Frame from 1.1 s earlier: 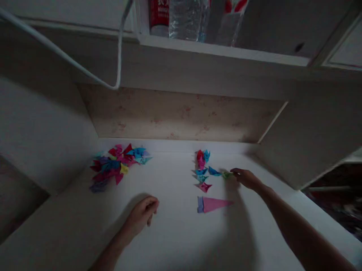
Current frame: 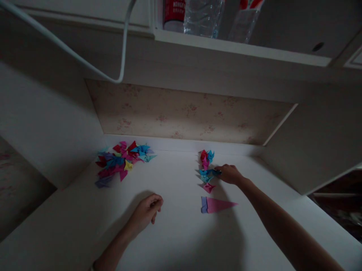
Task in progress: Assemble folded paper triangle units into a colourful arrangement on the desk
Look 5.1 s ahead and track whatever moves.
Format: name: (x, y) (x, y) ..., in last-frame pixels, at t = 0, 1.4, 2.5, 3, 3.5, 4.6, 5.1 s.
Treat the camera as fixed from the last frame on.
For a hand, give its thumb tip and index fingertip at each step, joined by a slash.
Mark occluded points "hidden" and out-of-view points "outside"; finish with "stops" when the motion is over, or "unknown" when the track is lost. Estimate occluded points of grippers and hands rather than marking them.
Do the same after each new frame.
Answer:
pale turquoise paper crane: (148, 157) (148, 157) (148, 157) (148, 157) (148, 157) (153, 156) (159, 159)
left hand: (163, 201)/(163, 206) (164, 201)/(163, 204) (164, 200)/(162, 205) (163, 200)/(163, 205) (163, 201)/(163, 205) (152, 157)/(150, 157) (160, 160)/(158, 158)
right hand: (217, 174)/(215, 170) (237, 177)/(235, 176) (237, 176)/(233, 177) (237, 178)/(230, 173) (241, 183)/(239, 181) (194, 217)/(190, 222) (195, 215)/(191, 220)

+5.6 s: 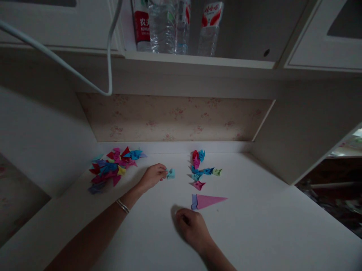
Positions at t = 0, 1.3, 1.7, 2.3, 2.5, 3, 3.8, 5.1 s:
pale turquoise paper crane: (170, 174) hidden (208, 156) stops
bright blue paper crane: (135, 154) (135, 154) (135, 154) (135, 154) (135, 154) (135, 154) (136, 154) (154, 205)

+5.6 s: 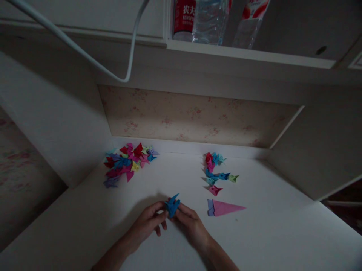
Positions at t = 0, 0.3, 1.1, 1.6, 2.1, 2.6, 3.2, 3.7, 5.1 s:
bright blue paper crane: (173, 205) (173, 208) (168, 211) (167, 214) (169, 213) (173, 208) (173, 207) (174, 207) (233, 159)
left hand: (170, 212)/(171, 212) (166, 205)/(163, 208) (166, 205)/(167, 212) (167, 206)/(165, 215) (166, 203)/(166, 211) (164, 201)/(167, 207) (170, 211)/(170, 213) (171, 212)/(169, 218) unknown
right hand: (176, 211)/(168, 205) (173, 216)/(172, 202) (171, 218)/(169, 207) (172, 217)/(167, 212) (173, 213)/(169, 211) (177, 206)/(173, 207) (177, 207)/(173, 210) (176, 208)/(174, 212) (236, 159)/(234, 160)

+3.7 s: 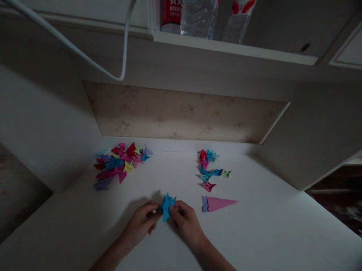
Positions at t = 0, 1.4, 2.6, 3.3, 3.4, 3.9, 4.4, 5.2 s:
bright blue paper crane: (167, 205) (226, 156) (219, 156) stops
lavender paper crane: (103, 184) (103, 184) (103, 184) (103, 184) (103, 184) (102, 183) (126, 190) (169, 202)
right hand: (170, 207)/(168, 211) (229, 155)/(227, 156) (238, 166)/(237, 167) (169, 220)/(173, 225) (173, 218)/(172, 221) (171, 216)/(168, 223) (171, 216)/(167, 220) (180, 204)/(176, 204)

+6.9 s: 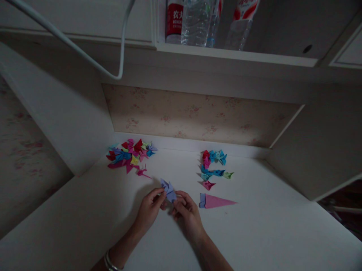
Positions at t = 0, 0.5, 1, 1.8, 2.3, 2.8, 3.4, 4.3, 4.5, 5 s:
lavender paper crane: (169, 191) (172, 195) (189, 172) (217, 162) (214, 163) stops
left hand: (168, 193)/(168, 192) (170, 196)/(171, 197) (189, 173)/(188, 174) (217, 160)/(216, 163) (213, 161)/(213, 163) (213, 162)/(214, 159) (185, 181)/(186, 181) (153, 203)/(154, 204) (154, 202)/(155, 203) (155, 200)/(157, 200)
right hand: (175, 202)/(176, 194) (175, 201)/(178, 197) (185, 194)/(185, 191) (177, 200)/(176, 198) (177, 204)/(173, 199) (177, 204)/(173, 200) (179, 205)/(173, 202) (161, 173)/(159, 176) (148, 166)/(149, 173) (146, 172)/(146, 176)

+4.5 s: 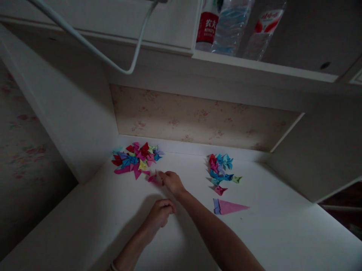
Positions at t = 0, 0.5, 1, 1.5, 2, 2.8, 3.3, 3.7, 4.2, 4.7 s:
magenta paper crane: (153, 178) (157, 182) (167, 196) (179, 213) (183, 216) (182, 212) (227, 170) (230, 166) (227, 167) (225, 169)
left hand: (172, 211)/(174, 212) (172, 209)/(174, 209) (183, 211)/(183, 212) (188, 214)/(188, 219) (188, 218)/(184, 223) (190, 213)/(189, 218) (186, 212)/(183, 214) (183, 207)/(180, 213) (179, 205)/(176, 214) unknown

